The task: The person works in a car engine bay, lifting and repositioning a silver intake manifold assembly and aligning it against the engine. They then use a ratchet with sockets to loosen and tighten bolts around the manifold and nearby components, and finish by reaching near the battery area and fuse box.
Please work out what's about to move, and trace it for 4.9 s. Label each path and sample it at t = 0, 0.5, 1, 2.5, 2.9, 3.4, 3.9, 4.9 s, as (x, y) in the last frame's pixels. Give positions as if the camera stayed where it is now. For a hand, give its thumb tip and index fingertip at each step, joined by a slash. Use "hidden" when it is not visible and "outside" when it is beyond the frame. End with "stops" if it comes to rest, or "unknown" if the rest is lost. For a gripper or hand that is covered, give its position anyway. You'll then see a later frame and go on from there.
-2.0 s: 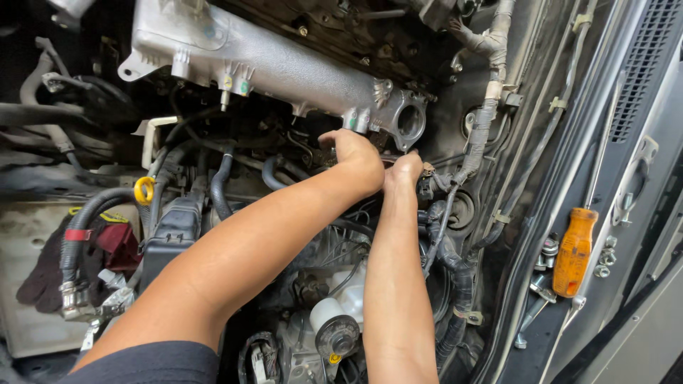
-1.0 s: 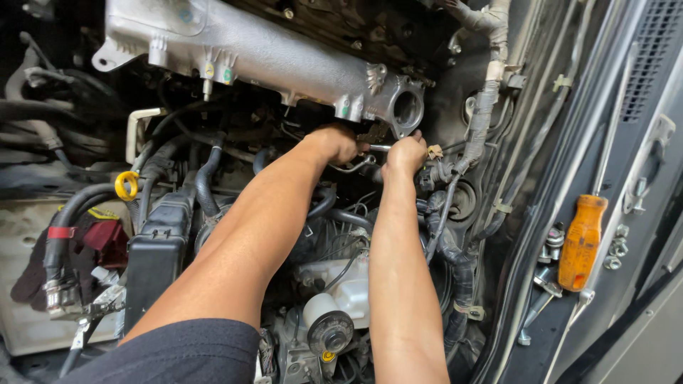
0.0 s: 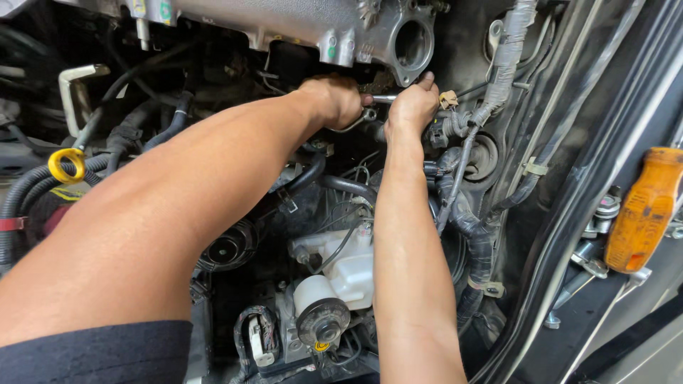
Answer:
chrome ratchet with extension and socket: (382, 99) (385, 97) (386, 96) (375, 115) (191, 249) outside (182, 337) (187, 350)
left hand: (373, 99)/(353, 103) (375, 97)/(352, 101) (375, 100)/(353, 98) (346, 124)/(309, 115) (149, 333)/(120, 308) outside (162, 362)/(152, 368) (172, 370)/(146, 353)
right hand: (433, 71)/(418, 77) (436, 72)/(419, 76) (438, 73)/(420, 79) (387, 94)/(388, 129) (182, 243)/(234, 242) outside/(135, 351) (148, 370)/(173, 364) (161, 370)/(185, 358)

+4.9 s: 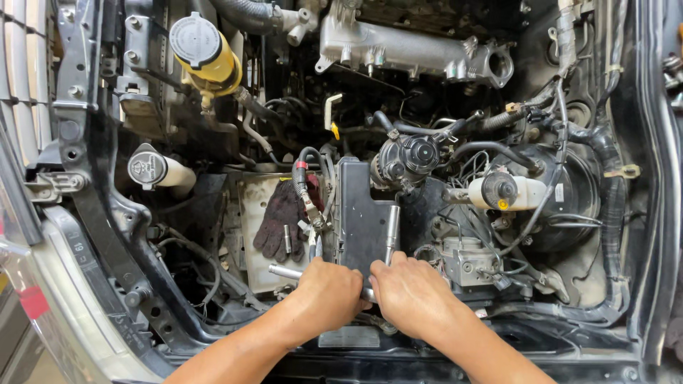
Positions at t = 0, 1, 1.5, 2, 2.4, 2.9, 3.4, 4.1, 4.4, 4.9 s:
chrome ratchet with extension and socket: (379, 286) (395, 293) (405, 281) (353, 264) (283, 219) (281, 220) (290, 218) stops
beige plastic battery tray: (280, 235) (280, 235) (280, 235) (280, 235) (280, 235) (280, 235) (280, 235) (271, 233) (280, 219) (278, 222)
left hand: (367, 308)/(347, 293) (376, 308)/(352, 288) (379, 277)/(352, 270) (299, 196)/(306, 206) (276, 186)/(259, 191) (285, 203)/(267, 209) (270, 239)/(278, 227) (236, 213)/(238, 215) (240, 202)/(241, 201) (238, 203)/(238, 205)
right hand: (373, 282)/(384, 281) (379, 288)/(391, 279) (393, 252)/(394, 243) (392, 240)/(401, 202) (384, 247)/(393, 211) (380, 256)/(386, 219) (377, 263)/(382, 227) (378, 271)/(382, 235) (375, 274)/(377, 239) (376, 276)/(378, 243)

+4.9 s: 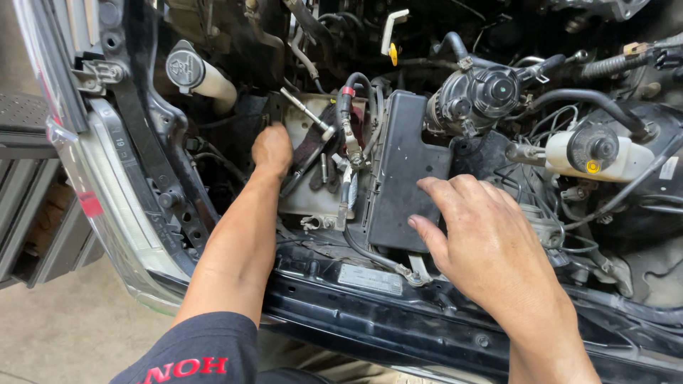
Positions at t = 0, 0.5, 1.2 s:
left hand: (280, 132)/(280, 134) (318, 154)/(331, 85) (341, 154)/(342, 87)

